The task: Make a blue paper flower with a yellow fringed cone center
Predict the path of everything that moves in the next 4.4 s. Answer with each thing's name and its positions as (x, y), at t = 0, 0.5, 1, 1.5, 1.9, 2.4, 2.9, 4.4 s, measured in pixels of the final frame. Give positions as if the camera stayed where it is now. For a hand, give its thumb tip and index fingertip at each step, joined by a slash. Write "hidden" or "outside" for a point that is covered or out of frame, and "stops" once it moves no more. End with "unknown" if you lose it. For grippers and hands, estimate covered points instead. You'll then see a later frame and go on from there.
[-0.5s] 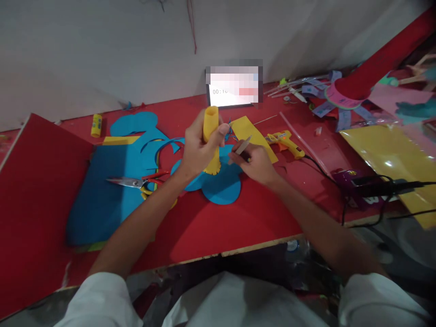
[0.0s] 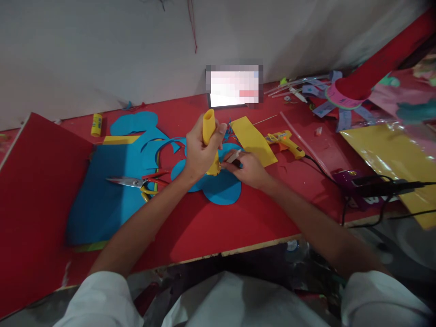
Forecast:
grey pen: (232, 158) (231, 154) (258, 136) (260, 133) (239, 148) (232, 150) (255, 134) (254, 135)
left hand: (225, 126)/(218, 135) (227, 129)/(217, 135) (221, 119)/(215, 135) (229, 127)/(226, 130) (234, 125)/(220, 133) (236, 125)/(221, 135) (232, 121)/(216, 131) (233, 124)/(217, 118)
right hand: (216, 165)/(223, 168) (218, 158)/(225, 164) (238, 140)/(241, 148) (241, 138)/(243, 143) (224, 152)/(231, 157) (221, 153)/(228, 159) (237, 138)/(240, 146) (234, 140)/(238, 142)

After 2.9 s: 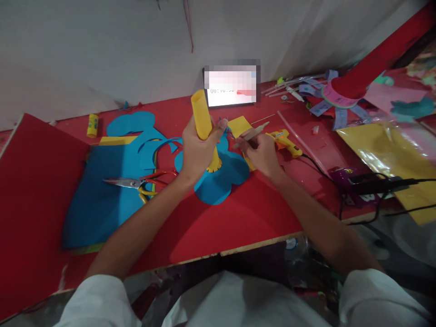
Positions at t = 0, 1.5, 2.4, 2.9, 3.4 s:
grey pen: (253, 134) (252, 134) (234, 149) (239, 145) (257, 133)
left hand: (229, 120)/(213, 130) (230, 123)/(214, 118) (232, 141)/(220, 135) (237, 147)/(223, 139) (235, 144)/(225, 134)
right hand: (234, 138)/(237, 145) (231, 140)/(235, 142) (220, 153)/(225, 160) (226, 147)/(230, 153) (243, 132)/(241, 142)

